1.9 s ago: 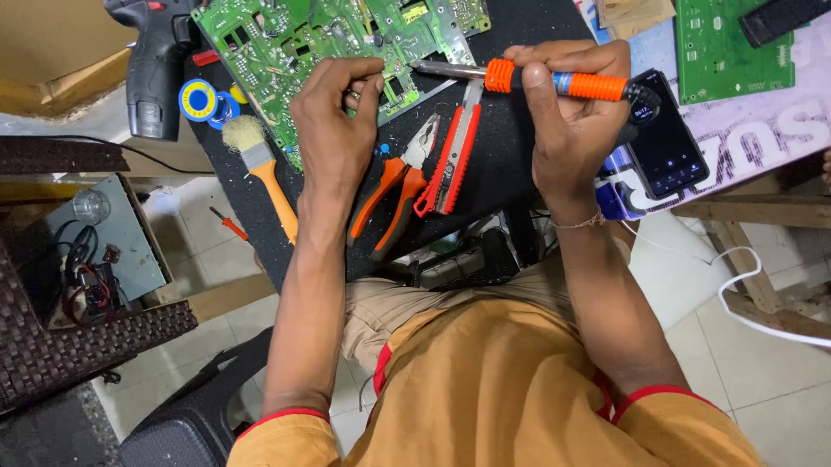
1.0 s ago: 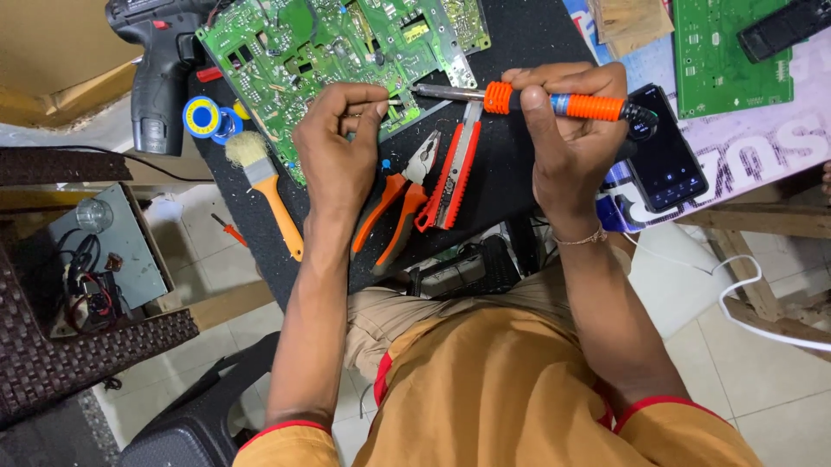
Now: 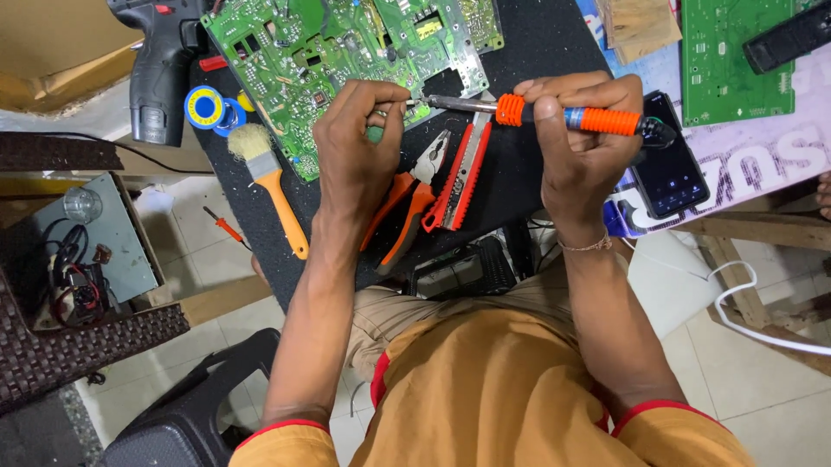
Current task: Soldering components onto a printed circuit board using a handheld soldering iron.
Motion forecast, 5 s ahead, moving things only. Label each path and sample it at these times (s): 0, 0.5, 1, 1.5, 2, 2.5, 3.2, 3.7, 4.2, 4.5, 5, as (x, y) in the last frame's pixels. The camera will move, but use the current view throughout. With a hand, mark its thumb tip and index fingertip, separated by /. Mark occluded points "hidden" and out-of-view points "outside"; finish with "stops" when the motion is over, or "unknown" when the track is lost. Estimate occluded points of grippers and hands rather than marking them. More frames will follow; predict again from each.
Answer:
orange soldering iron: (531, 113) (521, 120) (518, 127) (504, 141) (509, 112) (530, 120) (520, 132) (508, 156) (510, 150) (522, 145) (521, 145)
right hand: (548, 92)/(566, 100) (530, 104)/(553, 107) (529, 108)/(550, 115) (503, 129)/(533, 130) (511, 80)/(530, 94) (539, 94)/(562, 109) (533, 106)/(551, 119) (511, 136)/(532, 145) (514, 136)/(543, 140) (532, 129)/(557, 135) (531, 129)/(554, 135)

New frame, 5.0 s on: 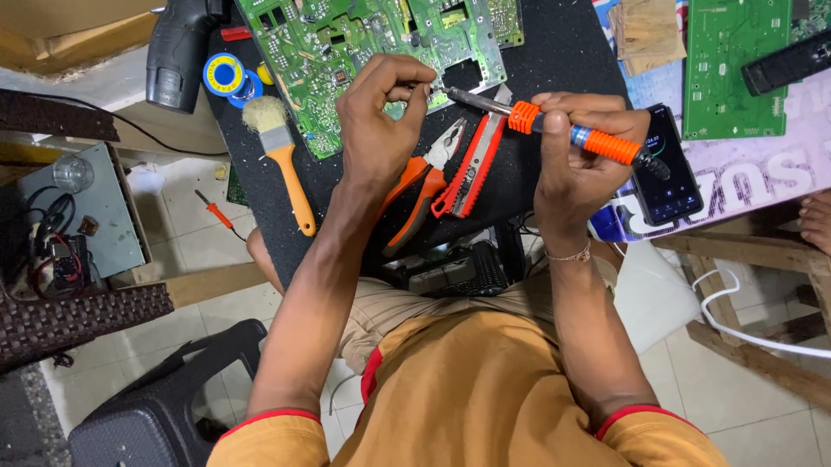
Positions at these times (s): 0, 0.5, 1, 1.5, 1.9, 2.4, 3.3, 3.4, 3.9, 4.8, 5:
orange soldering iron: (545, 125) (537, 129) (531, 135) (529, 138) (523, 147) (559, 126) (549, 53) (546, 50) (532, 47) (523, 49) (523, 53)
short piece of solder wire: (434, 87) (435, 87) (433, 87) (434, 89) (430, 87) (378, 52) (418, 19) stops
left hand: (422, 82)/(430, 76) (422, 84)/(431, 76) (422, 83)/(430, 76) (419, 84)/(428, 78) (419, 82)/(423, 77) (369, 56)/(361, 43) (403, 13)/outside (401, 14)/outside (403, 11)/outside stops
right hand: (557, 109)/(578, 118) (547, 115)/(575, 124) (537, 126)/(560, 129) (535, 136)/(555, 130) (507, 143)/(531, 132) (553, 113)/(582, 115) (539, 44)/(573, 46) (535, 40)/(569, 43) (520, 37)/(554, 39) (507, 43)/(543, 44) (506, 45)/(543, 44)

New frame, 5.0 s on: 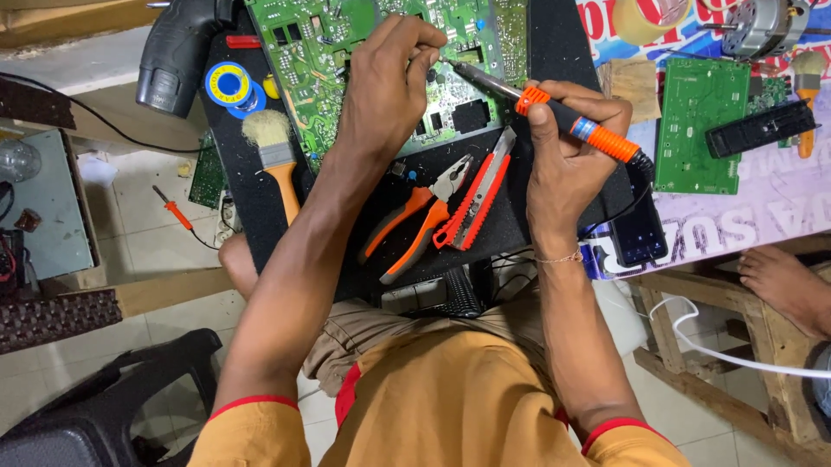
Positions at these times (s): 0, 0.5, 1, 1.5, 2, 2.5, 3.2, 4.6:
orange soldering iron: (553, 113) (546, 115) (555, 118) (553, 119) (555, 126) (557, 125) (565, 129) (553, 160)
left hand: (432, 54)/(440, 44) (438, 48)/(443, 38) (440, 51)/(444, 38) (442, 54)/(447, 39) (446, 55)/(451, 43) (447, 57)/(453, 44) (448, 55)/(454, 40) (391, 110)/(382, 103)
right hand: (540, 104)/(571, 108) (532, 107)/(564, 112) (540, 111)/(575, 113) (535, 117)/(571, 116) (537, 125)/(575, 122) (537, 121)/(575, 121) (546, 123)/(579, 121) (536, 154)/(572, 152)

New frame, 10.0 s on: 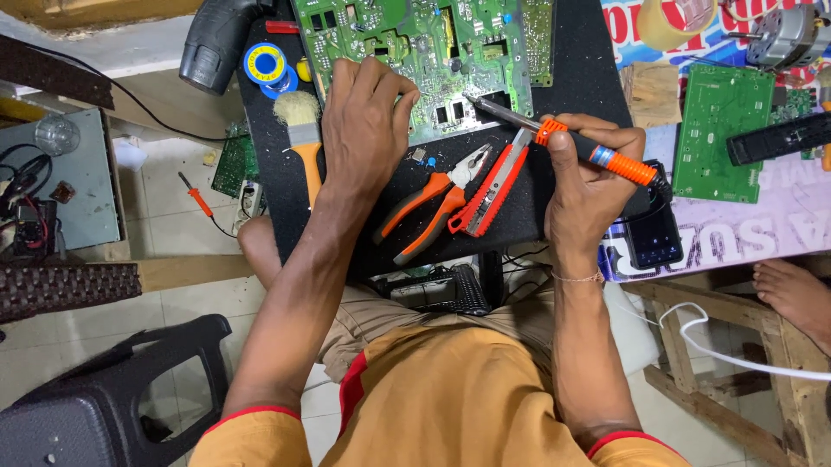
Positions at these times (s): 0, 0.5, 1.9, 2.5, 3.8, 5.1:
orange soldering iron: (571, 141) (570, 140) (571, 138) (571, 131) (580, 120) (588, 105)
right hand: (561, 131)/(592, 138) (557, 128)/(586, 138) (561, 127)/(590, 134) (566, 121)/(590, 126) (574, 110)/(596, 111) (592, 88)/(598, 90)

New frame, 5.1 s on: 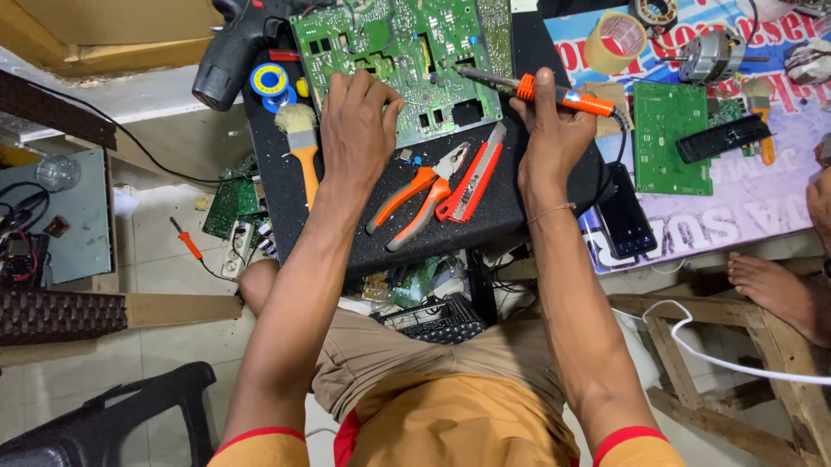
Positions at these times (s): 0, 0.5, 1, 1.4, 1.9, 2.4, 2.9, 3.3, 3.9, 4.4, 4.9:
left hand: (400, 101)/(391, 100) (397, 95)/(390, 97) (410, 68)/(408, 69) (412, 65)/(406, 69) (407, 61)/(405, 70) (409, 65)/(406, 69) (410, 65)/(407, 71) stops
right hand: (546, 74)/(552, 81) (550, 80)/(558, 96) (552, 88)/(561, 100) (542, 83)/(552, 92) (531, 81)/(546, 92) (536, 84)/(549, 96) (533, 85)/(547, 96) stops

